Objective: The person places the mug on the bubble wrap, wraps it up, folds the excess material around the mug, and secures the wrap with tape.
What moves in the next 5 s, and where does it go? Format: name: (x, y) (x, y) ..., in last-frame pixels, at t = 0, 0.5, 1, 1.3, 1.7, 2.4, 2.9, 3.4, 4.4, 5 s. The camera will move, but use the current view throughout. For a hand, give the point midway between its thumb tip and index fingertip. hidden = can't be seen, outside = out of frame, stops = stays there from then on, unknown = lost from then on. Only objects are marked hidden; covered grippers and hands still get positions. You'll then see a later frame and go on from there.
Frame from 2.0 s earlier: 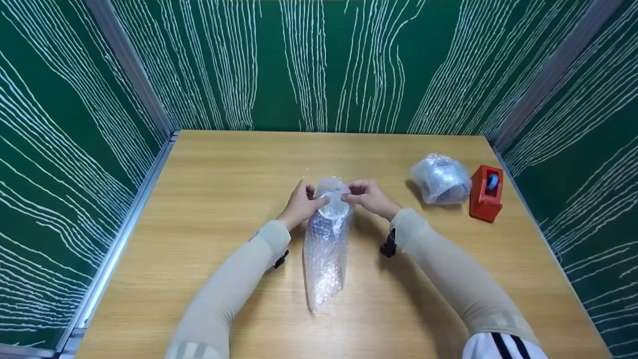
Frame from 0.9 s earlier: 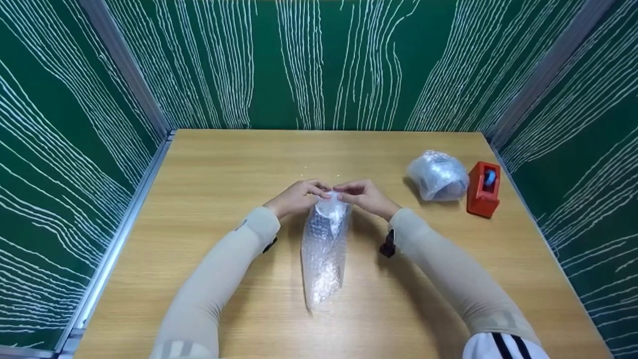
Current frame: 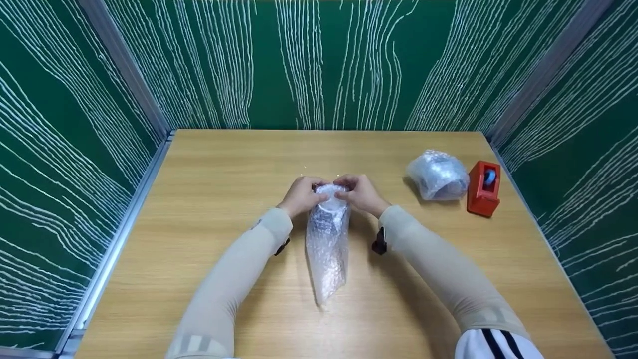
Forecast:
left hand: (343, 189) (342, 187) (346, 192) (343, 200) (343, 209) stops
right hand: (347, 188) (352, 193) (351, 204) (351, 206) (351, 209) (351, 208) (356, 211) (357, 245) (357, 247) (346, 257)

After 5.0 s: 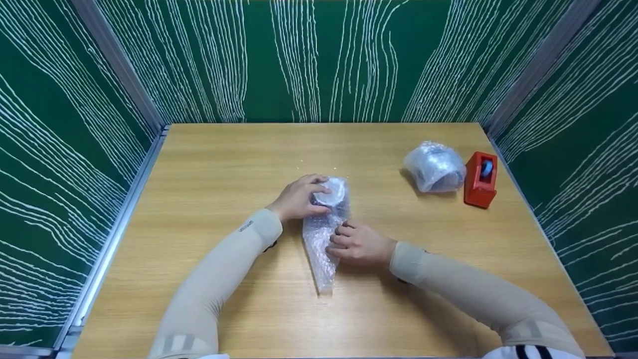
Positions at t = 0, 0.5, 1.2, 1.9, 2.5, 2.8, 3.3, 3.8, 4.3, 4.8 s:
mug in bubble wrap: (325, 219) (327, 216) (329, 203) stops
left hand: (344, 199) (344, 200) (342, 195) (340, 192) (337, 178) (339, 180) (344, 188) stops
right hand: (344, 250) (350, 239) (353, 202) (351, 193) (354, 190) (353, 190) (354, 187) (373, 181) (401, 175) (431, 168)

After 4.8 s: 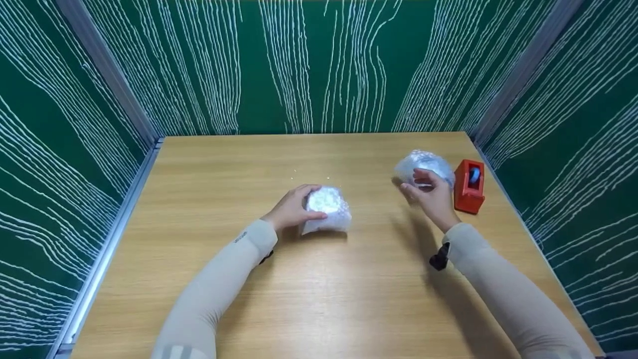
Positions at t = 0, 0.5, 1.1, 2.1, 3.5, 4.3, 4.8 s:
right hand: (421, 175) (446, 170) (476, 176) (486, 188) (489, 183) (492, 190) (495, 202)

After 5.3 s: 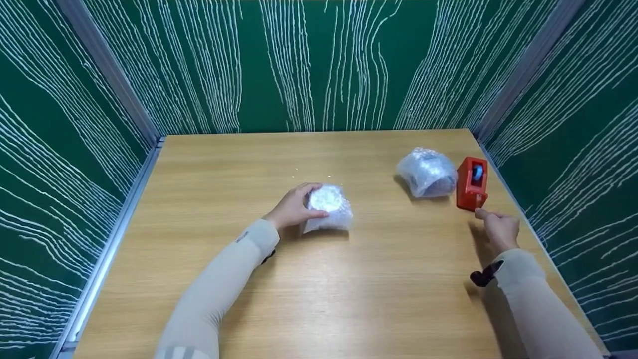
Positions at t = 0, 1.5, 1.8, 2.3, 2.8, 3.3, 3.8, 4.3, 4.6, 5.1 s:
strip of clear tape: hidden (480, 198) (478, 198) (478, 198) (469, 199) (460, 200) (437, 193) (417, 190) (400, 188) (371, 191)

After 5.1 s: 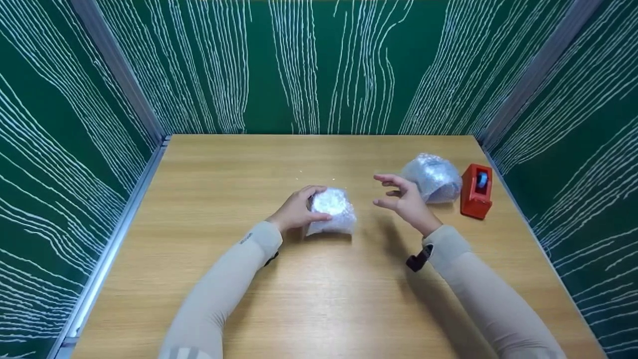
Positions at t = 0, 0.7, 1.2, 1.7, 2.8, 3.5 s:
strip of clear tape: (375, 195) (342, 202) (333, 203) (334, 202) hidden hidden
right hand: (387, 186) (353, 195) (345, 197) (352, 193) stops

